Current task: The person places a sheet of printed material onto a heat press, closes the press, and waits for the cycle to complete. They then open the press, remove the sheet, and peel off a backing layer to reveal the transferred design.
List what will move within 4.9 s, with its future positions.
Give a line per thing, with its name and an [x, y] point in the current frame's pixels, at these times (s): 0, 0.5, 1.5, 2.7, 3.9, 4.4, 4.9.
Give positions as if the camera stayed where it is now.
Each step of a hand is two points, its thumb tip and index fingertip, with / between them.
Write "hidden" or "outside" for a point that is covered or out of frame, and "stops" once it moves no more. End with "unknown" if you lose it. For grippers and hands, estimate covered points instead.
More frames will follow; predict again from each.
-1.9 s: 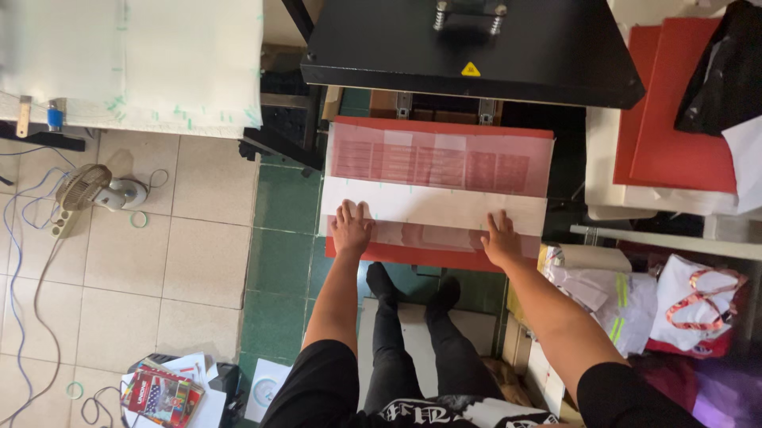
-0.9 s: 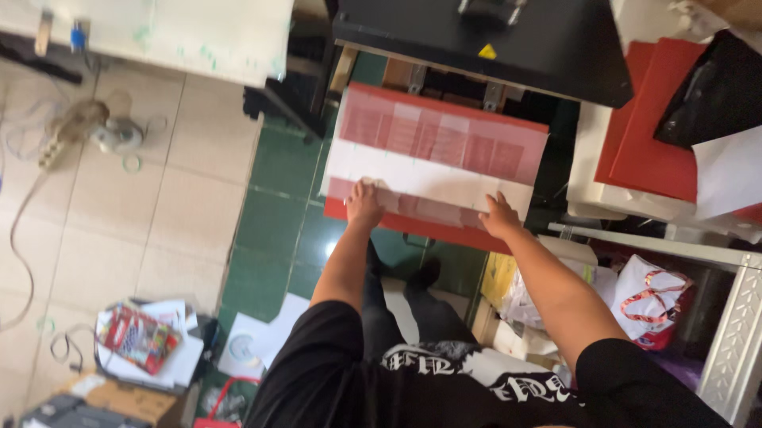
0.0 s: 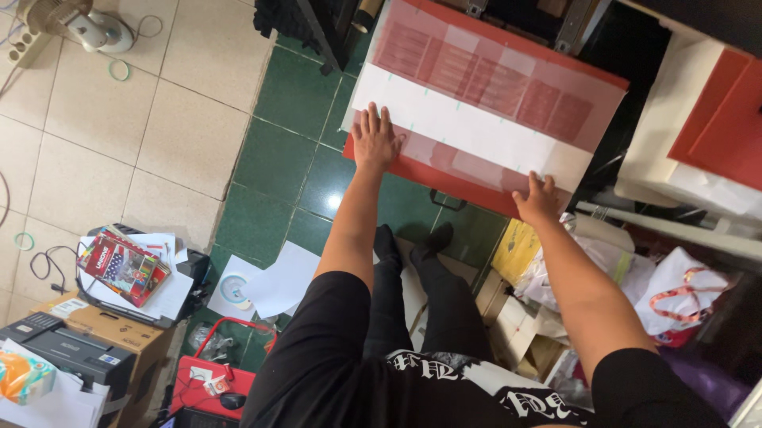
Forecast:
translucent printed sheet with white paper band: [479, 109] [484, 110] [483, 108] [498, 57] [514, 13] outside outside
red sliding heat press tray: [476, 117] [476, 117] [476, 117] [487, 73] [505, 32] [514, 43] [514, 43]
black heat press lid with lever: [708, 18] [708, 18] [708, 18] [708, 18] [708, 18] outside outside
left hand: [403, 138]/[382, 107] [403, 131]/[382, 105] [445, 211]/[445, 208] [459, 157]/[464, 166] [509, 106]/[501, 101] unknown
right hand: [512, 192]/[531, 167] [531, 188]/[547, 176] [535, 179]/[537, 172] [540, 166]/[551, 155] [568, 134]/[579, 121] unknown

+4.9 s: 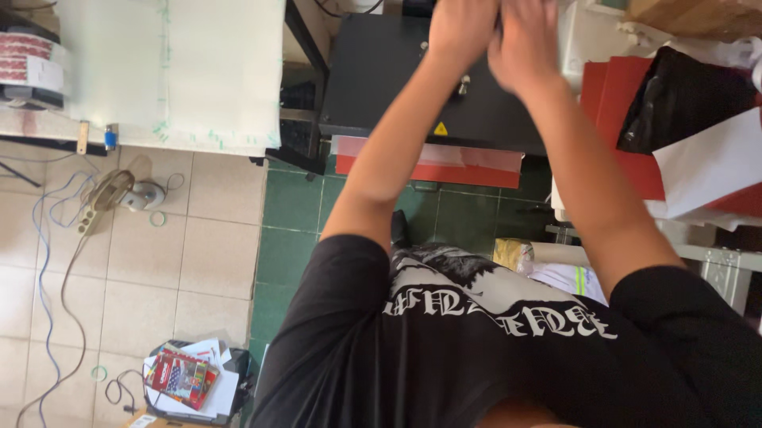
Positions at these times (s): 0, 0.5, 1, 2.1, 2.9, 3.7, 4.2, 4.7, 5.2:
left hand: [481, 30]/[475, 33] [447, 155]/[443, 152] [447, 165]/[441, 163] [440, 201]/[432, 174] [414, 225]/[406, 198] [396, 219]/[392, 195] [403, 203]/[398, 184] [417, 192]/[410, 172] [418, 178]/[413, 158]
right hand: [494, 53]/[497, 31] [456, 155]/[457, 150] [445, 171]/[453, 164] [458, 210]/[460, 189] [440, 227]/[444, 208] [431, 222]/[438, 206] [449, 203]/[453, 189] [456, 199]/[455, 184] [455, 182]/[459, 166]

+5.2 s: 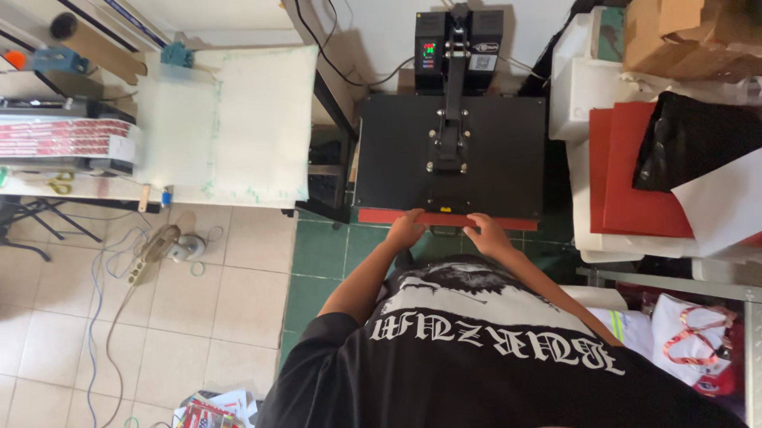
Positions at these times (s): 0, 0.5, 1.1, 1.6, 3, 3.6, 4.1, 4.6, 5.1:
large cream sheet with green marks: [260, 125] [260, 125] [260, 125] [260, 125] [260, 125] [252, 115] [260, 116] [264, 116] [278, 124]
left hand: [428, 224]/[423, 206] [443, 204]/[440, 186] [434, 208]/[431, 191] [427, 219]/[423, 202] [267, 222]/[263, 210] [239, 183]/[226, 168] [168, 136]/[151, 125] [252, 194]/[252, 173] [289, 209]/[288, 196]
right hand: [462, 227]/[466, 212] [470, 203]/[476, 189] [472, 209]/[478, 197] [468, 215]/[473, 202] [319, 207]/[322, 193] [275, 151]/[301, 134] [292, 158]/[309, 141] [303, 173]/[321, 162] [372, 230]/[383, 224]

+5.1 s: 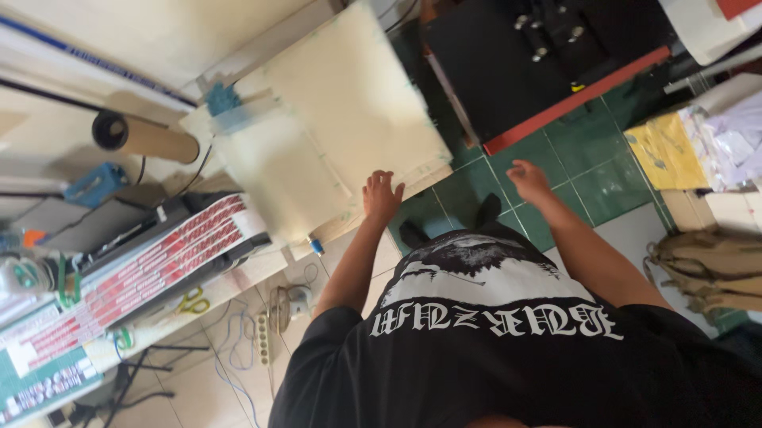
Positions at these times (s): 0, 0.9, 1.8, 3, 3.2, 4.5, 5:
large cream sheet with green marks: [351, 101] [437, 91] stops
left hand: [403, 187]/[393, 175] [498, 169]/[493, 155] [554, 111]/[543, 103] [579, 105]/[565, 95] [584, 104]/[568, 96] [583, 118]/[566, 112] [592, 138]/[573, 132]
right hand: [503, 168]/[509, 156] [573, 163]/[578, 150] [631, 92]/[630, 77] [634, 82]/[621, 63] [614, 86]/[607, 69] [629, 97]/[624, 82] [641, 92]/[636, 73]

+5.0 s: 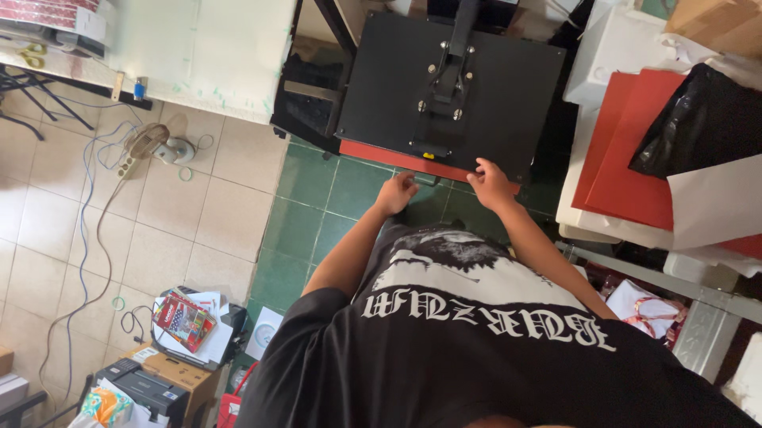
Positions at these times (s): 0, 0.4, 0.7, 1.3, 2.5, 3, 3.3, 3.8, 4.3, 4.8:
left hand: [418, 187]/[413, 175] [421, 188]/[415, 175] [424, 181]/[420, 167] [419, 168]/[417, 155] stops
right hand: [468, 175]/[477, 160] [470, 174]/[476, 160] [471, 173]/[478, 160] [458, 174]/[466, 159] [450, 169]/[461, 155] [449, 172]/[459, 157] stops

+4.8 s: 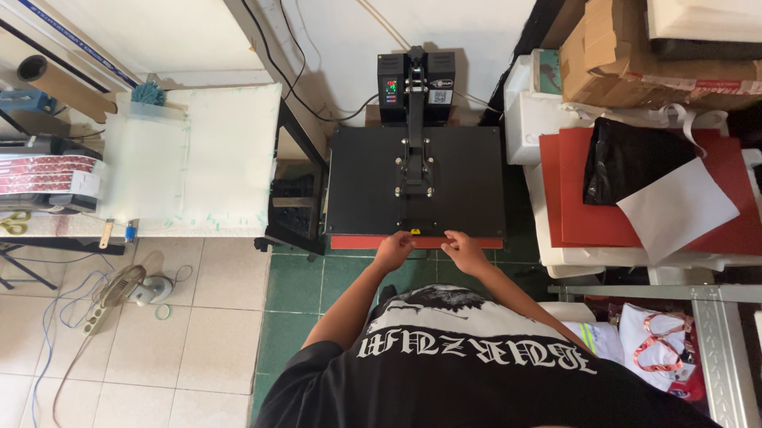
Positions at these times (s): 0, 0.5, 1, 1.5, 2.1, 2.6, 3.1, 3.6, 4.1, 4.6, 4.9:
left hand: [415, 243]/[410, 233] [417, 243]/[412, 234] [416, 243]/[411, 233] [416, 242]/[411, 233] [415, 241]/[409, 231] [414, 240]/[409, 230] [413, 241]/[408, 232] [388, 261]/[382, 253] [378, 290]/[369, 286] [394, 231]/[385, 221] [411, 222]/[406, 210]
right hand: [441, 244]/[445, 230] [441, 244]/[445, 230] [441, 243]/[445, 229] [440, 243]/[444, 228] [440, 242]/[444, 229] [439, 242]/[442, 228] [437, 244]/[440, 230] [434, 251]/[432, 237] [452, 246]/[449, 231] [475, 225]/[478, 209] [480, 228]/[488, 214]

